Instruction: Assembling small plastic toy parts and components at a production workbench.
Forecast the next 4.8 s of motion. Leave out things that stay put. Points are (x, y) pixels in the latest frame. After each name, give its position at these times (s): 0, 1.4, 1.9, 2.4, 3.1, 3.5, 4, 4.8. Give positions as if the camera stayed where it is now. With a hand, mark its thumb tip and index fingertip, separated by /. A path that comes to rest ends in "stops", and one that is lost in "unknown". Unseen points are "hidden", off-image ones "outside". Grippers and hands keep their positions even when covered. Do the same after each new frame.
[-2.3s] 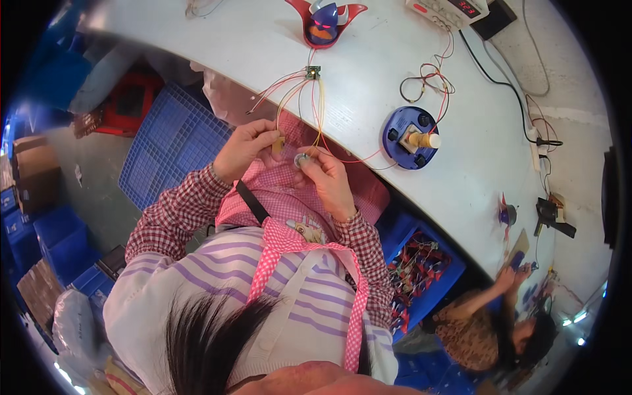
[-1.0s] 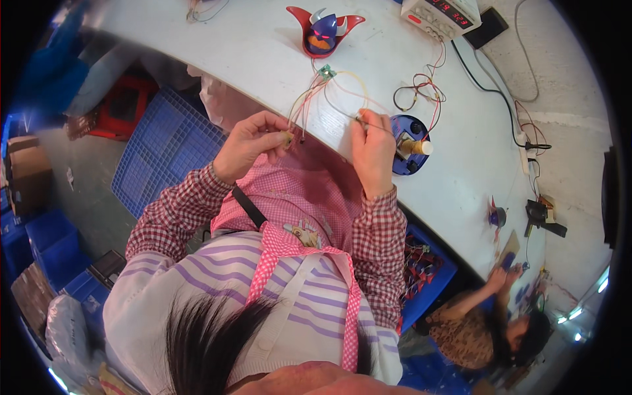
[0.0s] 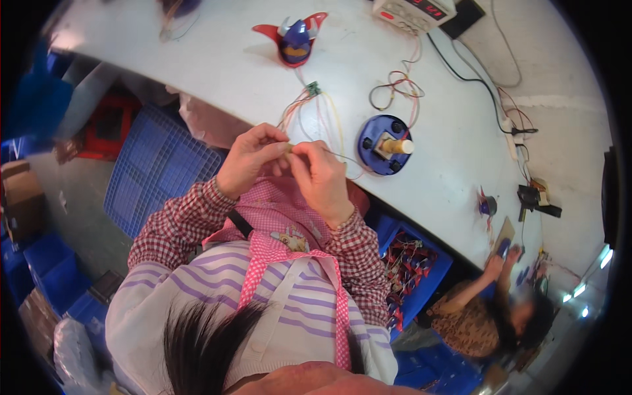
purple toy head with red collar: (294, 41) (294, 41) (292, 41) (308, 46) (400, 150) (149, 38) (135, 2) outside
round blue wheeled toy base: (384, 145) (396, 152) (397, 160) (397, 160) (397, 170) (161, 46) (136, 9) (299, 6)
small circuit board with wire harness: (310, 104) (307, 110) (307, 110) (324, 116) (354, 181) hidden hidden hidden
wired battery test plug with yellow handle: (394, 146) (433, 147) (427, 130) (444, 144) stops
left hand: (282, 146)/(285, 141) (379, 160)/(387, 113) (298, 59)/(264, 40) (317, 59)/(306, 47) (374, 160)/(381, 118) (142, 49)/(145, 32) outside (334, 195)/(351, 180)
right hand: (295, 161)/(296, 152) (445, 142)/(450, 147) (414, 120)/(433, 109) (332, 115)/(335, 110) (416, 145)/(431, 136) (337, 124)/(354, 103) (315, 122)/(330, 113) (397, 187)/(408, 186)

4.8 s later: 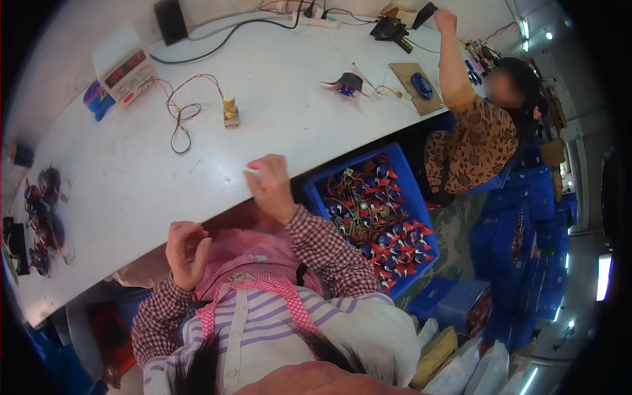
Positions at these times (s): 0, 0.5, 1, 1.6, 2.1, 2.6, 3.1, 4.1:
left hand: (207, 243)/(198, 225) (276, 241)/(280, 220) (212, 235)/(207, 202) (118, 264)/(164, 231) (153, 294)/(195, 240) (115, 368)/(145, 300) (110, 357)/(110, 360) (194, 323)/(253, 313)
right hand: (249, 177)/(252, 168) (272, 169)/(274, 162) (278, 172)/(277, 165) (285, 170)/(282, 164) (287, 170)/(283, 165) (276, 175)/(273, 168) (280, 172)/(279, 166) unknown

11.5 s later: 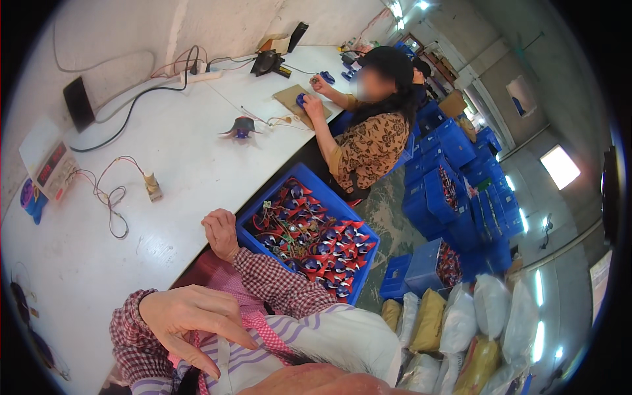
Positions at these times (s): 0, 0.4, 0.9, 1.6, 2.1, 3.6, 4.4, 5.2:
purple toy head with red collar: (242, 128) (242, 128) (242, 128) (242, 128) (242, 128) (184, 151) (197, 162) (130, 283)
round blue wheeled toy base: (302, 101) (302, 101) (302, 101) (302, 101) (302, 101) (208, 132) (231, 127) (205, 215)
small circuit board with wire harness: (275, 120) (275, 120) (275, 120) (275, 120) (275, 120) (275, 120) (239, 161) (180, 278)
right hand: (205, 225)/(204, 221) (205, 226)/(204, 222) (206, 225)/(204, 222) (203, 226)/(202, 221) (203, 227)/(201, 224) (222, 126)/(228, 127) (247, 117)/(249, 114) (216, 179)/(213, 180)

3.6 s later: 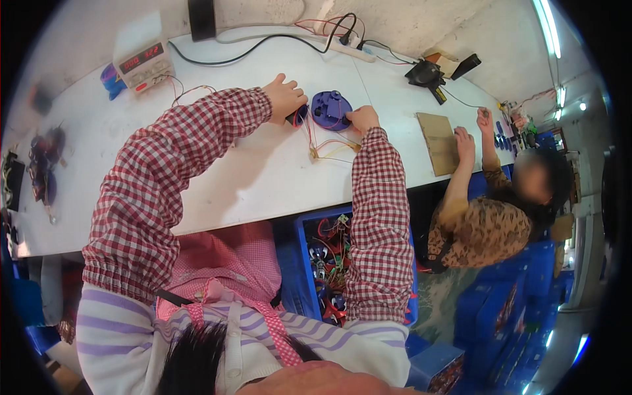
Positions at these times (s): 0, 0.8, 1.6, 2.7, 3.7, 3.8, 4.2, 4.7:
purple toy head with red collar: (296, 114) (300, 133) (141, 210) (77, 226) (84, 197) (86, 194) (93, 180) (113, 150)
round blue wheeled toy base: (331, 110) (354, 119) (261, 196) (155, 228) (171, 210) (177, 206) (196, 202) (201, 200)
small circuit board with wire harness: (320, 150) (333, 165) (205, 218) (122, 222) (132, 190) stops
left hand: (277, 120)/(299, 101) (280, 137)/(300, 118) (134, 228)/(138, 196) (76, 230)/(76, 209) (84, 196)/(83, 181) (86, 189)/(85, 175) (102, 166)/(97, 153) (121, 134)/(111, 127)
right hand: (350, 112)/(356, 117) (378, 118)/(382, 117) (298, 167)/(295, 167) (179, 193)/(184, 192) (196, 208)/(197, 203) (202, 205)/(205, 200) (227, 187)/(232, 183) (231, 179)/(232, 178)

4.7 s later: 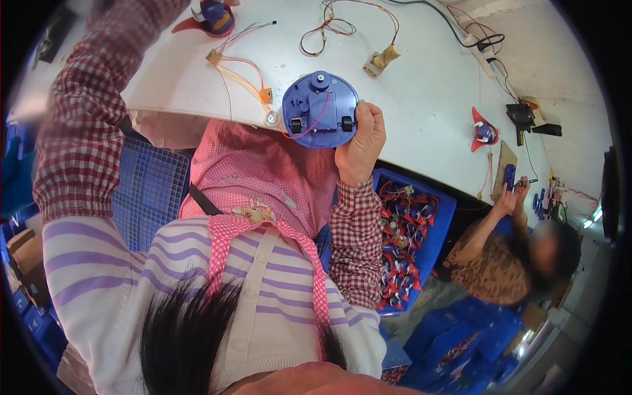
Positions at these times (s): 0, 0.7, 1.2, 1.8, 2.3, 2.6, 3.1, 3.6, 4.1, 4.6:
wired battery test plug with yellow handle: (380, 60) (380, 60) (380, 60) (380, 60) (365, 79) (351, 89) (346, 84) (338, 86) stops
round blue wheeled toy base: (321, 110) (315, 110) (349, 83) (341, 99) (343, 100) (341, 93) (332, 91) stops
left hand: (231, 4)/outside outside (254, 98)/(263, 85) (307, 72)/(317, 60) (329, 76)/(328, 69) (326, 70)/(327, 64) (324, 57)/(320, 51) (245, 164)/(249, 155) (211, 67)/(204, 61) (218, 61)/(210, 58)
right hand: (364, 107)/(363, 106) (354, 104)/(353, 105) (313, 84)/(321, 78) (385, 62)/(410, 57) (358, 81)/(368, 75) (344, 92)/(352, 83) (335, 89)/(346, 79) (271, 97)/(269, 88) (272, 93)/(274, 82) (278, 128)/(277, 115)

